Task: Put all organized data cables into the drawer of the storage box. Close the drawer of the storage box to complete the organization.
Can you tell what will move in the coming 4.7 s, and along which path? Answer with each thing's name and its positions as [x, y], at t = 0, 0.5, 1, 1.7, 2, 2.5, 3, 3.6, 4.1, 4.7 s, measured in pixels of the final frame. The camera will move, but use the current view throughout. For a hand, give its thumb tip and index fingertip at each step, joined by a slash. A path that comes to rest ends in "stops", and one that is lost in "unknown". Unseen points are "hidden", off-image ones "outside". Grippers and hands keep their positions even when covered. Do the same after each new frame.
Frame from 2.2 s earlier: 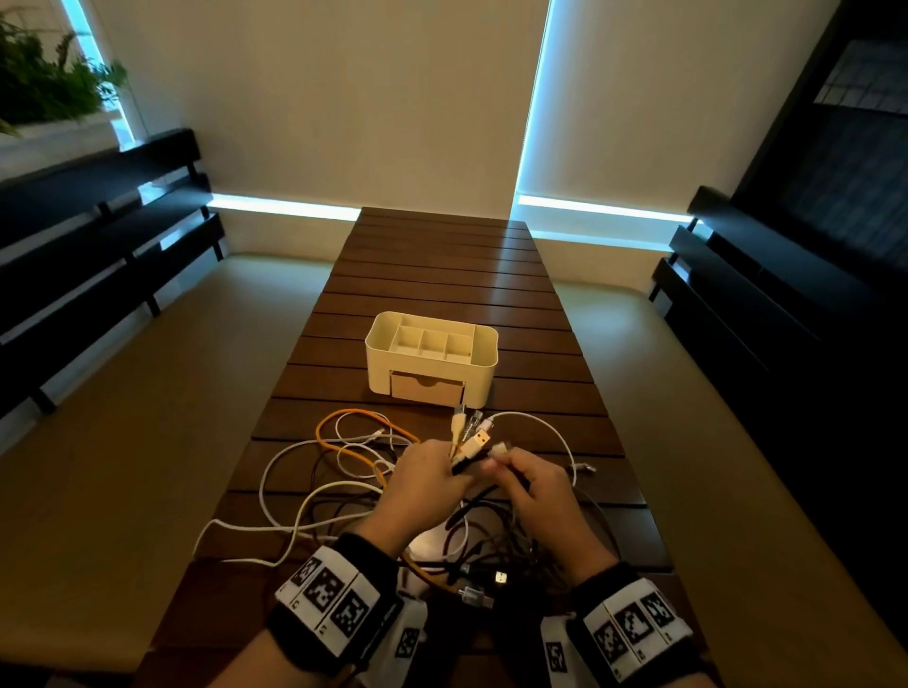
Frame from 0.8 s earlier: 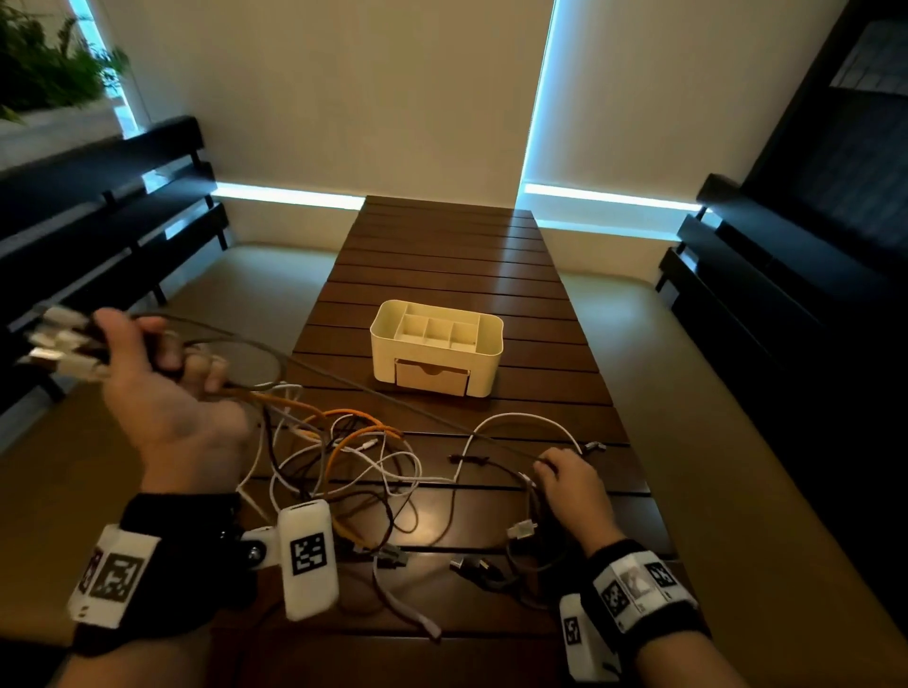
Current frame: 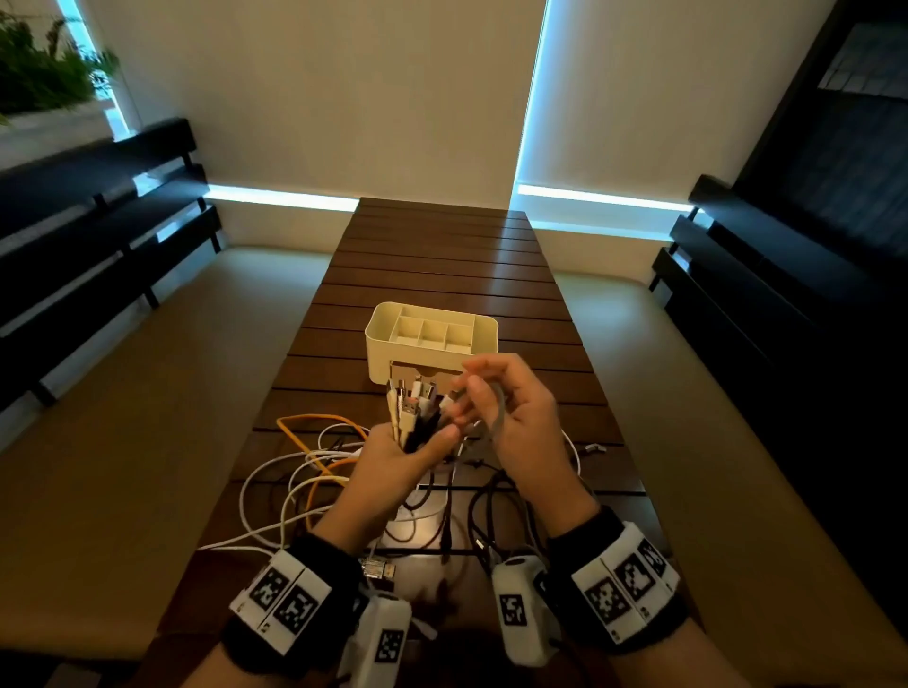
bundle of mixed data cables: [369, 461] [325, 453] [342, 462] [337, 462] [345, 467] [347, 468] [351, 470] [353, 475] [372, 467] [340, 460]
thick black cable: [494, 518] [494, 518] [504, 527] [526, 486] [539, 468] [530, 508] [472, 533] [424, 473] [451, 521] [474, 358]
left hand: [455, 427]/[465, 423] [311, 376]/[311, 396] [376, 408]/[354, 425] [340, 398]/[355, 379] [367, 415]/[394, 414] [379, 392]/[408, 409] [415, 407]/[436, 397] [299, 370]/[330, 398] [470, 444]/[472, 449] [335, 373]/[295, 374]
right hand: [472, 382]/[460, 370] [472, 420]/[448, 393] [540, 466]/[524, 464] [489, 571]/[486, 548] [591, 352]/[588, 350] [519, 397]/[521, 376] [441, 440]/[436, 414] [451, 491]/[457, 506] [450, 439]/[452, 441] [538, 443]/[538, 470]

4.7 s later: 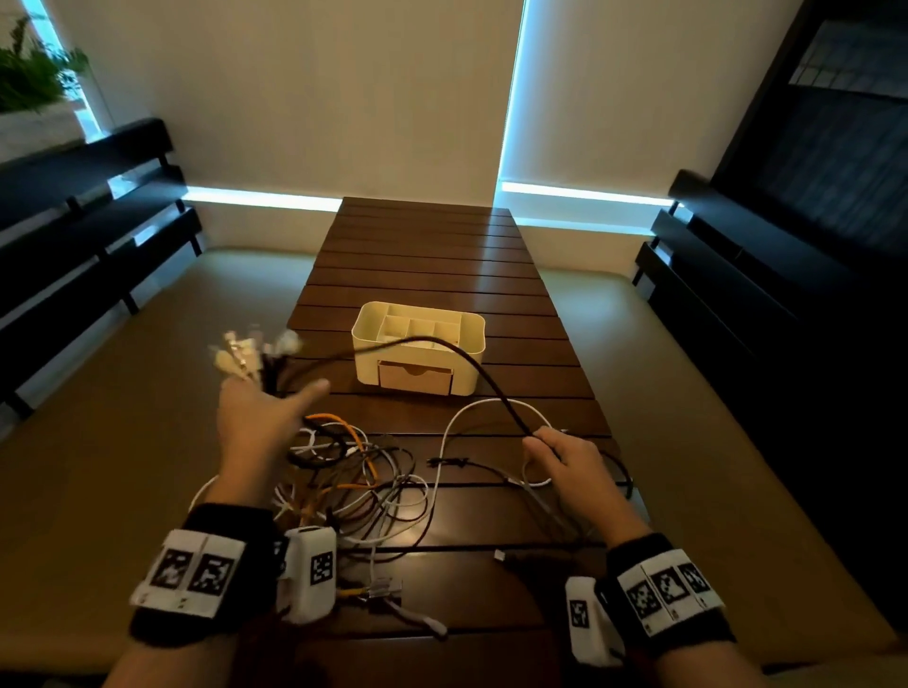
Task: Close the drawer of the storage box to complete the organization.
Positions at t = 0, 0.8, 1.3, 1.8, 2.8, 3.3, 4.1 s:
bundle of mixed data cables: [329, 461] [350, 468] [280, 440] [314, 461] [338, 474] [360, 472] [357, 480]
thick black cable: [461, 355] [398, 431] [344, 400] [353, 531] [368, 530] [411, 493] [391, 508]
thin dark cable: [525, 496] [525, 496] [525, 496] [525, 496] [493, 478] [487, 468] [446, 529]
left hand: [322, 373]/[281, 376] [374, 387]/[362, 377] [151, 298]/[138, 313] [287, 407]/[296, 385] [387, 453]/[357, 448] [399, 382]/[399, 408] [353, 367]/[377, 385]
right hand: [527, 437]/[527, 463] [409, 458]/[417, 457] [494, 474]/[508, 482] [410, 573]/[421, 565] [493, 413]/[477, 410] [484, 402]/[466, 387] [401, 463]/[396, 472]

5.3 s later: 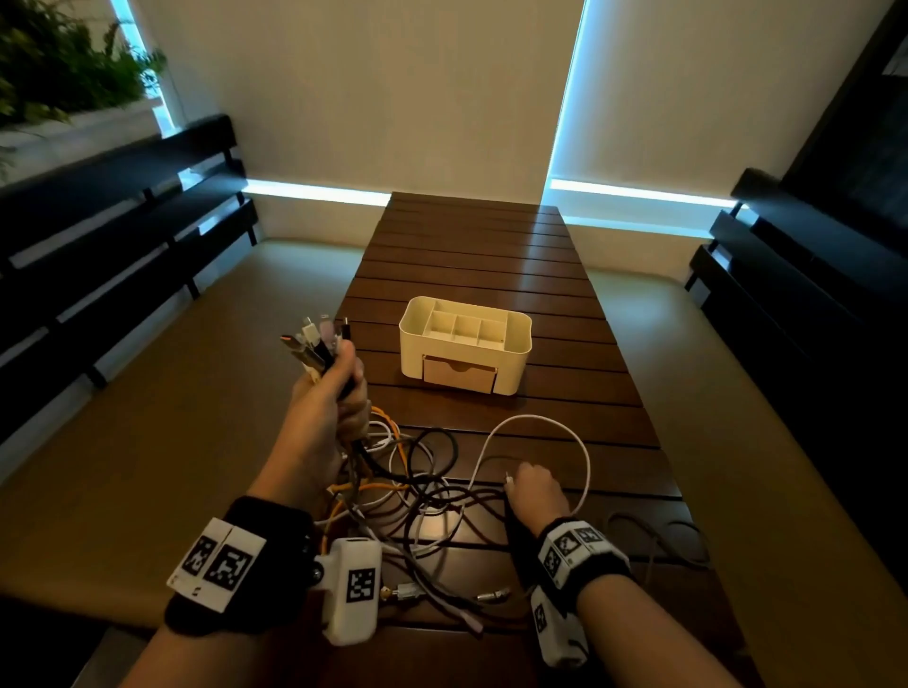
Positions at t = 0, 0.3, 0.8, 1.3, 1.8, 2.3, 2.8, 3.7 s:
bundle of mixed data cables: [390, 468] [406, 481] [415, 481] [416, 474] [418, 475] [395, 428] [440, 308] [464, 298]
thick black cable: [433, 482] [449, 492] [450, 494] [470, 483] [461, 493] hidden hidden hidden
white data cable: [522, 417] [522, 417] [528, 427] [496, 409] [473, 452] hidden hidden hidden
left hand: [350, 346]/[359, 381] [397, 358]/[397, 393] [422, 370]/[421, 408] [441, 371]/[427, 407] [463, 381]/[470, 390] [402, 297]/[410, 343] [413, 13]/[417, 86] [276, 13]/[324, 77]
right hand: [509, 475]/[518, 479] [528, 476]/[540, 475] [510, 497]/[516, 495] [543, 399]/[534, 405] [457, 403]/[458, 390] [367, 450]/[391, 371] [397, 363]/[401, 365] [523, 396]/[518, 386]

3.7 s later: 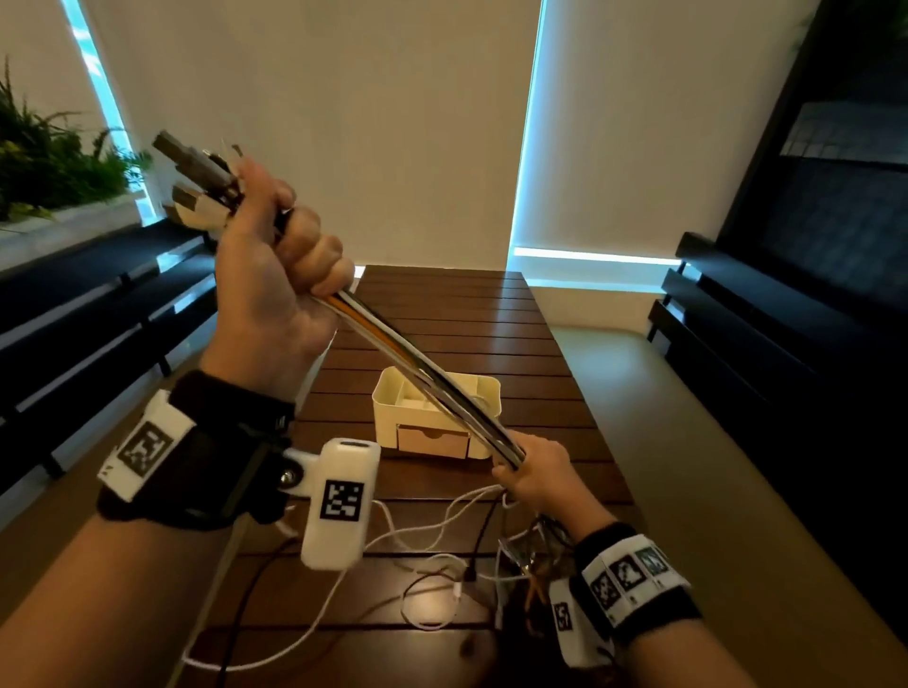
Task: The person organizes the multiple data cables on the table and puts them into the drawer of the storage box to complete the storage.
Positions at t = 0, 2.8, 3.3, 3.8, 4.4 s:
bundle of mixed data cables: [426, 376] [368, 427] [364, 448] [362, 434] [374, 439]
right hand: [492, 462]/[487, 453] [652, 409]/[660, 415] [600, 502]/[609, 399] [606, 555]/[601, 534] [583, 548]/[539, 526]

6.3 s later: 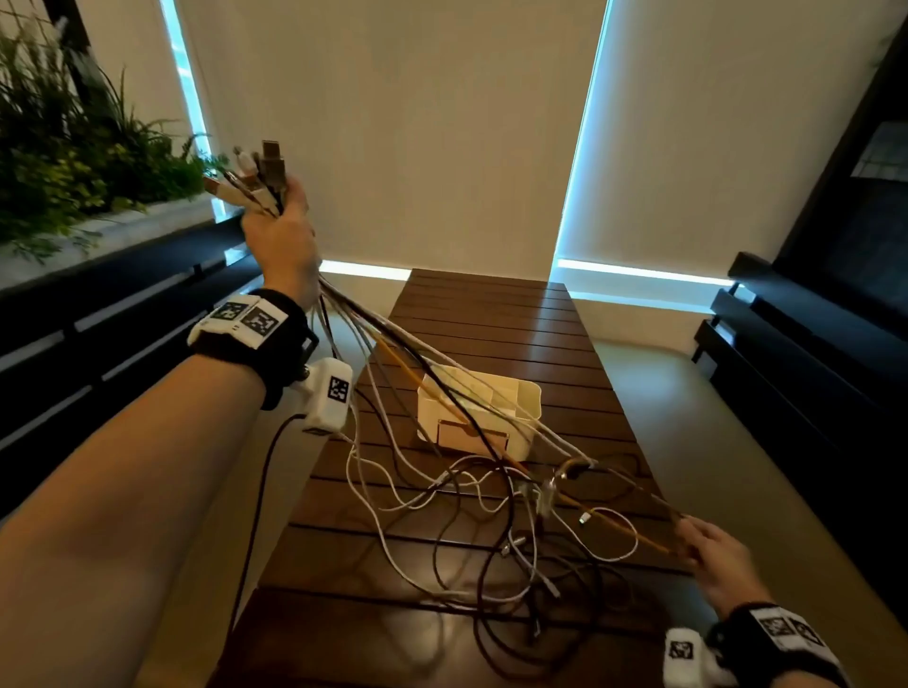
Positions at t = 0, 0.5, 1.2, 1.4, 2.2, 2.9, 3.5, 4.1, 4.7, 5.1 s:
bundle of mixed data cables: [461, 418] [446, 445] [441, 427] [448, 426] [458, 429] [451, 449] [429, 455] [429, 456] [477, 433] [499, 464]
left hand: [296, 169]/[299, 192] [260, 160]/[271, 184] [324, 115]/[343, 154] [300, 116]/[322, 151] [270, 155]/[281, 174] [302, 158]/[318, 190] [258, 150]/[275, 187] [246, 142]/[265, 179] [463, 227]/[462, 266] [495, 317]/[497, 354]
right hand: [677, 530]/[671, 522] [678, 538]/[689, 530] [459, 476]/[449, 444] [498, 473]/[492, 477] [602, 507]/[682, 447] [572, 458]/[560, 431] [581, 469]/[579, 470] [703, 565]/[701, 571] [449, 352]/[501, 263] [470, 429]/[466, 414]

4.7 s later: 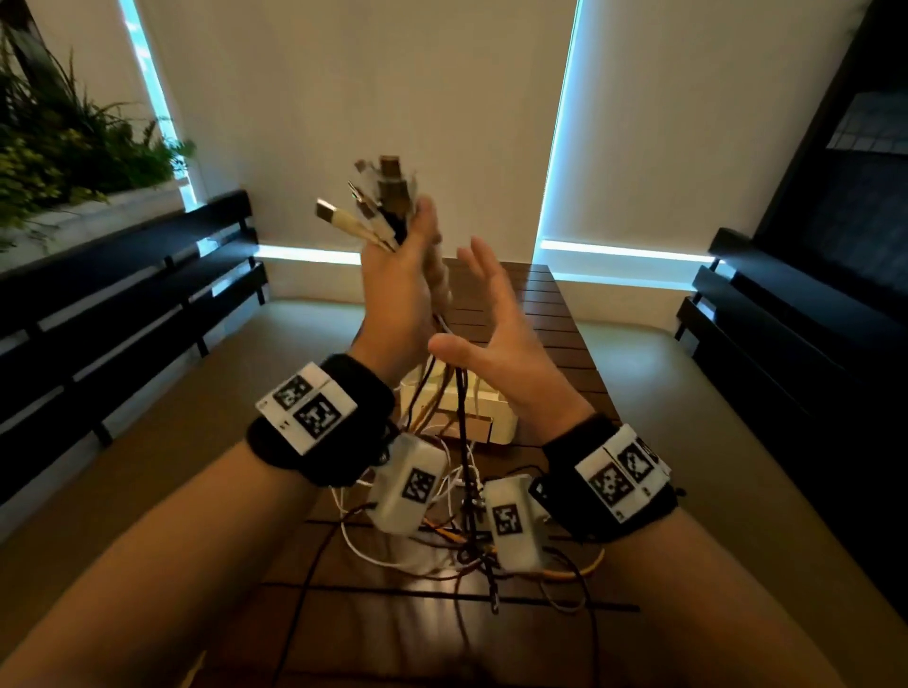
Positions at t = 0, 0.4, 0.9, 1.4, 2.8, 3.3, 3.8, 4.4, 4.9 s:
bundle of mixed data cables: [451, 418] [476, 448] [562, 479] [540, 487] [472, 323] [469, 337] [470, 357] [470, 380] [466, 394]
left hand: [428, 205]/[428, 246] [467, 299]/[470, 337] [441, 363]/[397, 309] [559, 424]/[563, 427] [303, 184]/[326, 199] [379, 153]/[402, 173] [350, 185]/[371, 201] [370, 234]/[378, 247] [355, 238]/[363, 271]
right hand: [417, 336]/[472, 242] [446, 415]/[442, 399] [550, 386]/[568, 403] [503, 397]/[531, 410] [558, 419]/[565, 426] [521, 426]/[520, 415] [658, 387]/[637, 375] [704, 346]/[677, 352] [744, 358]/[679, 371]

